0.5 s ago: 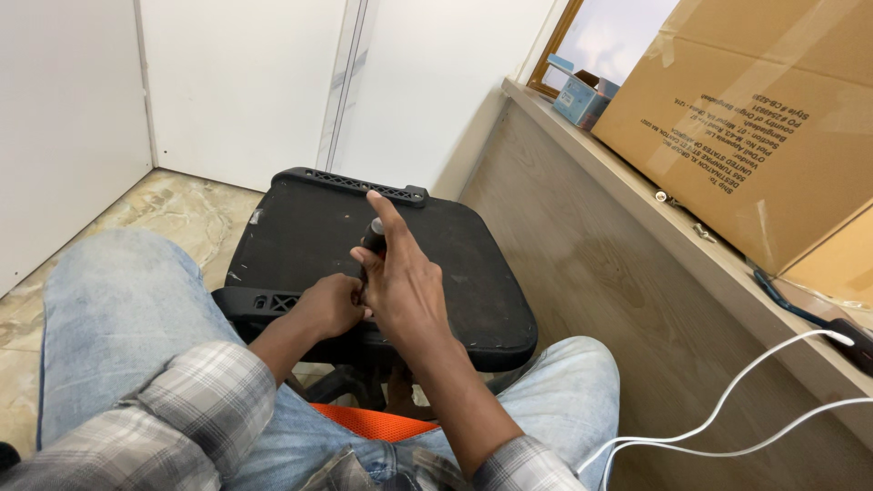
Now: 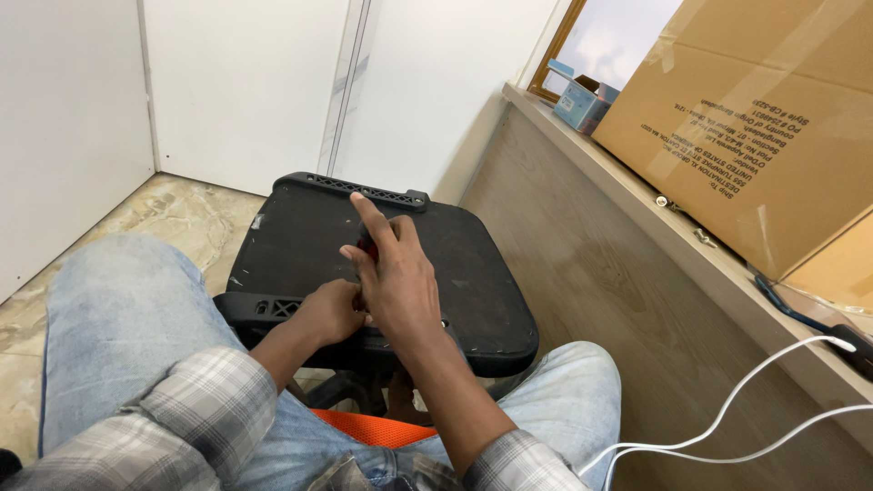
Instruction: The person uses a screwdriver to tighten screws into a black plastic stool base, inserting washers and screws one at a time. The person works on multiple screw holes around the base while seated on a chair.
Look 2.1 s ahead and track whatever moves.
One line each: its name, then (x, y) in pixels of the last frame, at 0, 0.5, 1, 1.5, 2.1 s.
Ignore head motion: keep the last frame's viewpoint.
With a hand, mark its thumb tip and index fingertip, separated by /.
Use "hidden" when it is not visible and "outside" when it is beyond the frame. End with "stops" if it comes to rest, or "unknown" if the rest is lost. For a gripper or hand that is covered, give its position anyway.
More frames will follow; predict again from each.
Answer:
left hand: (371, 317)/(362, 316) (372, 316)/(363, 306) (369, 315)/(356, 310) (390, 277)/(387, 240) (390, 272)/(392, 258)
right hand: (351, 251)/(361, 201) (356, 243)/(362, 184) (356, 255)/(373, 201) (368, 252)/(381, 201) (378, 241)/(395, 205)

